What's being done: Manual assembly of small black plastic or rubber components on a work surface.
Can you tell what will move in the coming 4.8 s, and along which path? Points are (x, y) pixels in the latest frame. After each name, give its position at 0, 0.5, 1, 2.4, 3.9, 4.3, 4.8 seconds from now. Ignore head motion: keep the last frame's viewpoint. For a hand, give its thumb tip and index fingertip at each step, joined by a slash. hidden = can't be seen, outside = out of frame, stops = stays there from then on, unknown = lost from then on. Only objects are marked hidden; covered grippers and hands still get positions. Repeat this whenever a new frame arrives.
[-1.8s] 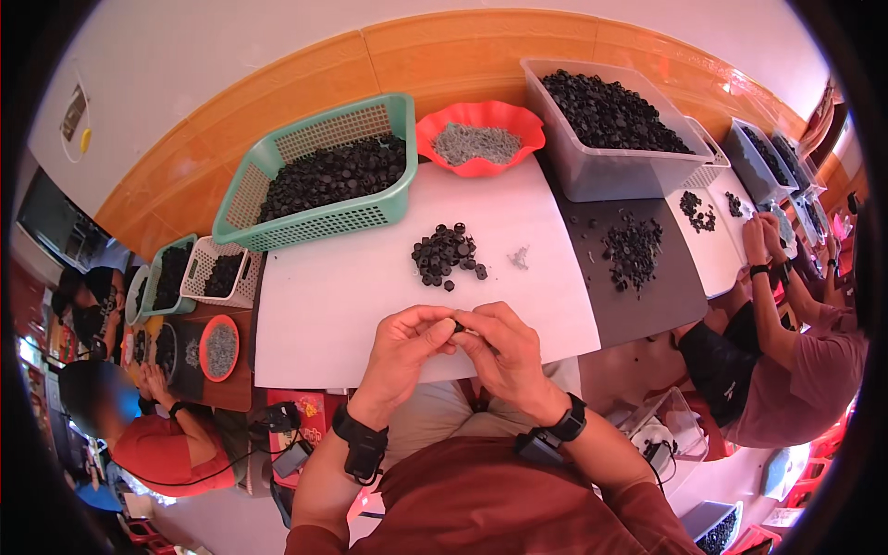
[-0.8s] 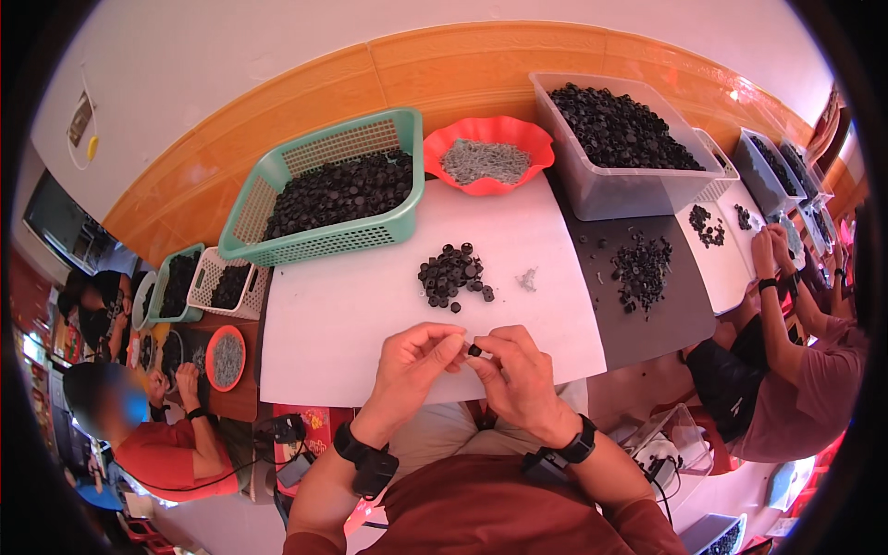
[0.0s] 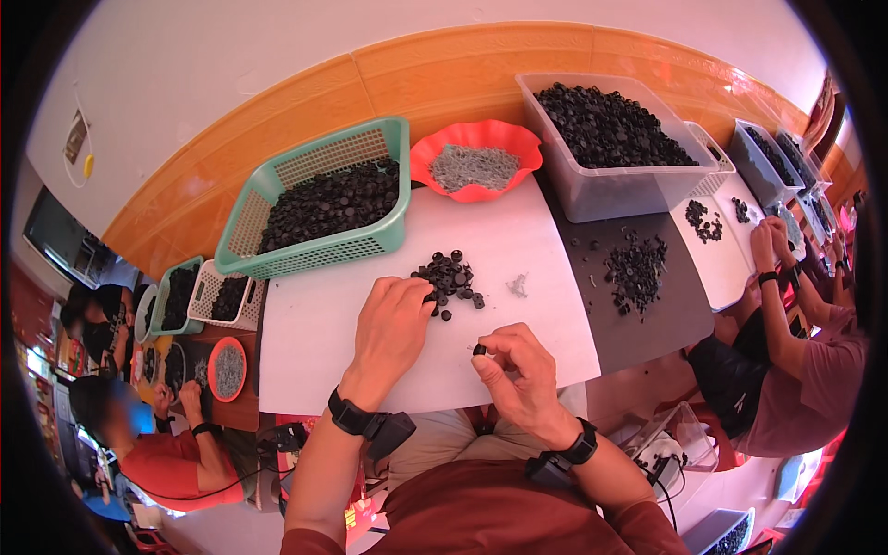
small black plastic insert: (479, 350) (480, 348) hidden (454, 354) stops
round black plastic cap: (430, 296) (429, 320) (434, 335) (442, 351) stops
left hand: (426, 308)/(428, 289) (431, 332)/(430, 310) (432, 343)/(435, 322) (432, 354)/(440, 337) (438, 359)/(443, 343) stops

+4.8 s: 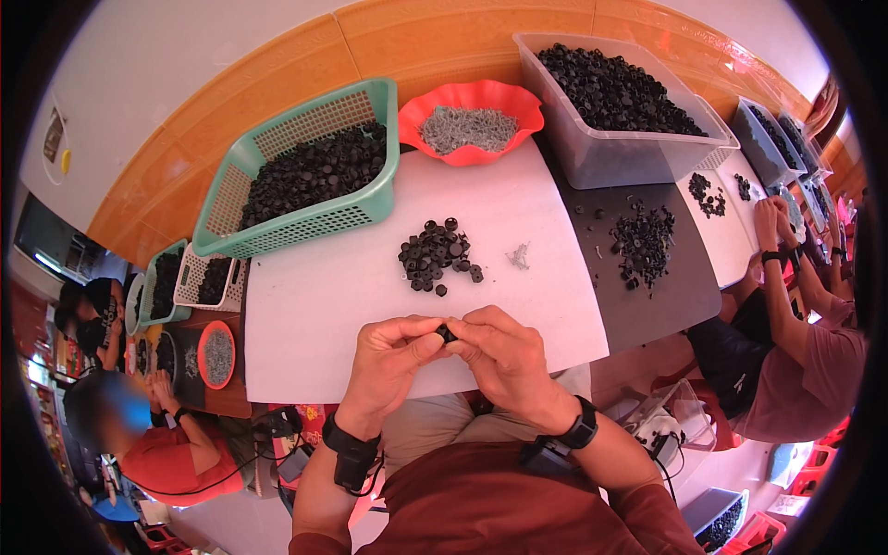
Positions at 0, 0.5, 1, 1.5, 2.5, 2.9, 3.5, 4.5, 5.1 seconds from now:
round black plastic cap: (443, 332) (446, 337) (453, 339) (449, 333) (451, 325) (424, 286) (322, 192) hidden hidden
left hand: (434, 339)/(442, 321) (437, 344)/(443, 331) (442, 343)/(452, 330) (436, 334)/(442, 322) (443, 329)/(440, 316) (413, 290)/(412, 285) (335, 200)/(324, 187) (441, 298)/(439, 278) (446, 303)/(439, 292)
right hand: (456, 344)/(453, 323) (452, 349)/(450, 331) (456, 348)/(457, 331) (453, 344)/(447, 313) (446, 346)/(445, 317) (446, 344)/(447, 310) (448, 342)/(447, 321) (457, 338)/(455, 326) (546, 249)/(536, 233)

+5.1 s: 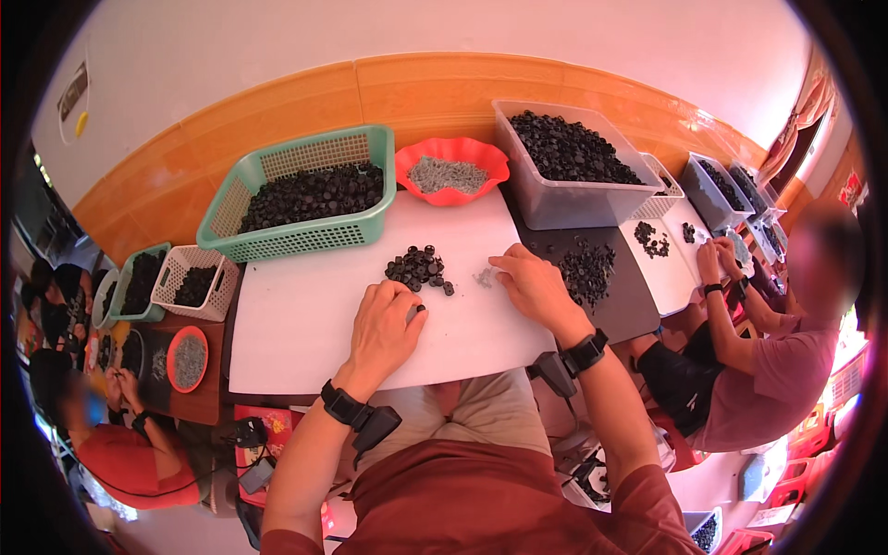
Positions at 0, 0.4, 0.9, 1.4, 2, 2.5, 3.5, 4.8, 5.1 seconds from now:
small black plastic insert: (420, 308) (420, 309) (421, 310) (420, 308) (429, 317) (436, 323) stops
small gray pin: hidden hidden hidden (490, 294) (452, 321) (442, 324) (440, 322) stops
left hand: (421, 315)/(416, 305) (422, 316)/(416, 307) (423, 319)/(417, 310) (422, 318)/(421, 302) (423, 324)/(429, 312) (428, 329)/(433, 319) (430, 327)/(432, 318) (426, 323)/(435, 310) (426, 321)/(436, 311)
right hand: (506, 275)/(497, 263) (500, 276)/(484, 256) (504, 279)/(494, 265) (499, 303)/(496, 297) (457, 325)/(454, 316) (448, 330)/(443, 323) (446, 333)/(442, 315) stops

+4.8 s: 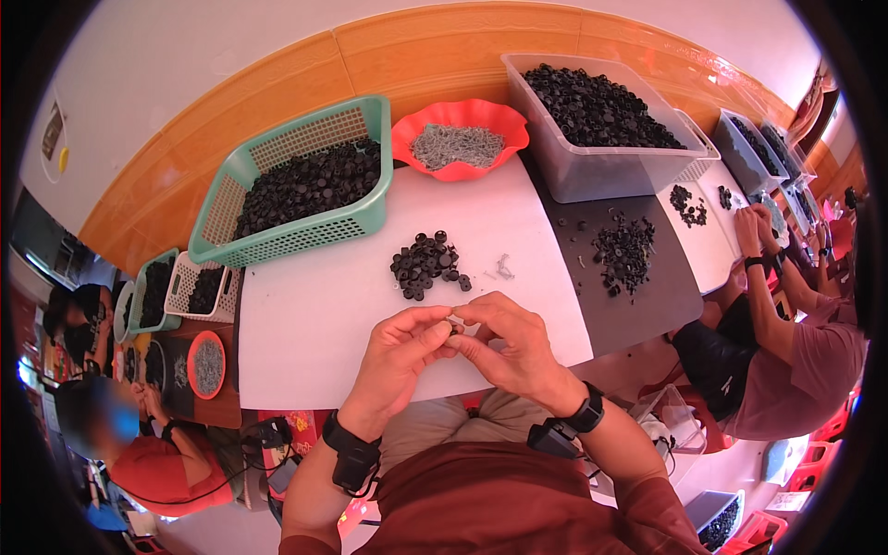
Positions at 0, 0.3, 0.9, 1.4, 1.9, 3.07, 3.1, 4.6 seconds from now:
small black plastic insert: (452, 329) (454, 327) (462, 327) (475, 313) (476, 313) (476, 310) (474, 310) (457, 316)
round black plastic cap: hidden hidden hidden hidden (450, 259) (438, 314) stops
left hand: (440, 327)/(449, 310) (439, 325)/(451, 311) (443, 325)/(452, 315) (440, 274)/(446, 254) (438, 269)/(443, 259) (428, 311)/(441, 306) (429, 311)/(445, 308) (416, 318)/(432, 298)
right hand: (457, 340)/(454, 309) (458, 338)/(457, 316) (462, 341)/(461, 316) (474, 326)/(479, 304) (476, 325)/(480, 306) (471, 325)/(475, 303) (468, 324)/(472, 303) (457, 328)/(458, 306)

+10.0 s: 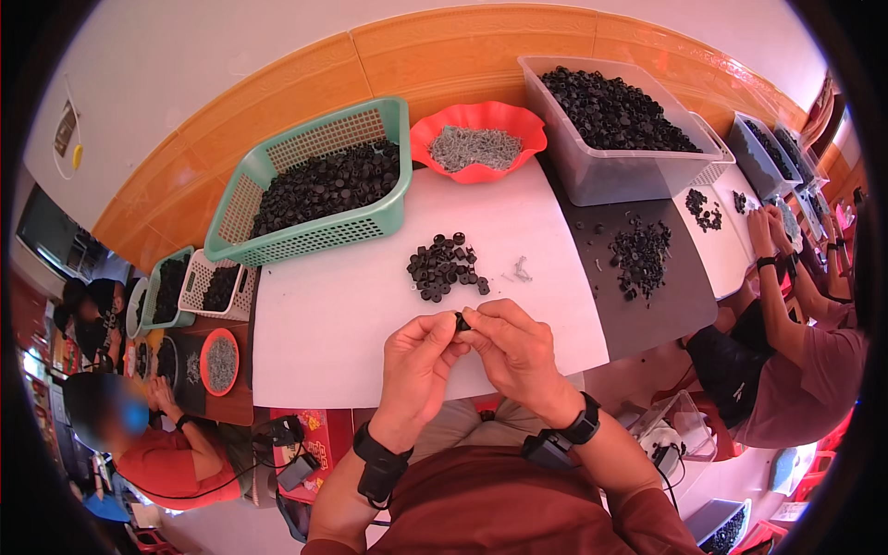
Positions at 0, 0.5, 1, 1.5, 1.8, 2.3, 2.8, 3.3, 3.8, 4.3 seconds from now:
small black plastic insert: (465, 326) (465, 326) (466, 325) (469, 328) (466, 331) (465, 339) (467, 344) (469, 349) (466, 346) (461, 342)
round black plastic cap: (459, 322) (459, 322) (460, 322) (464, 325) (462, 329) (463, 339) (465, 344) (468, 349) (463, 346) (459, 340)
left hand: (441, 319)/(455, 319) (440, 318)/(456, 319) (443, 317)/(457, 319) (446, 322)/(460, 324) (447, 325)/(460, 325) (452, 335)/(459, 331) (464, 345)/(450, 340) (459, 344)/(445, 335) (453, 341)/(444, 333) (445, 341)/(451, 326)
right hand: (478, 335)/(468, 311) (479, 334)/(467, 311) (469, 334)/(467, 312) (467, 337)/(468, 316) (466, 338)/(465, 321) (459, 350)/(458, 333) (465, 359)/(459, 339) (463, 359)/(457, 341) (457, 359)/(454, 336) (459, 355)/(456, 331)

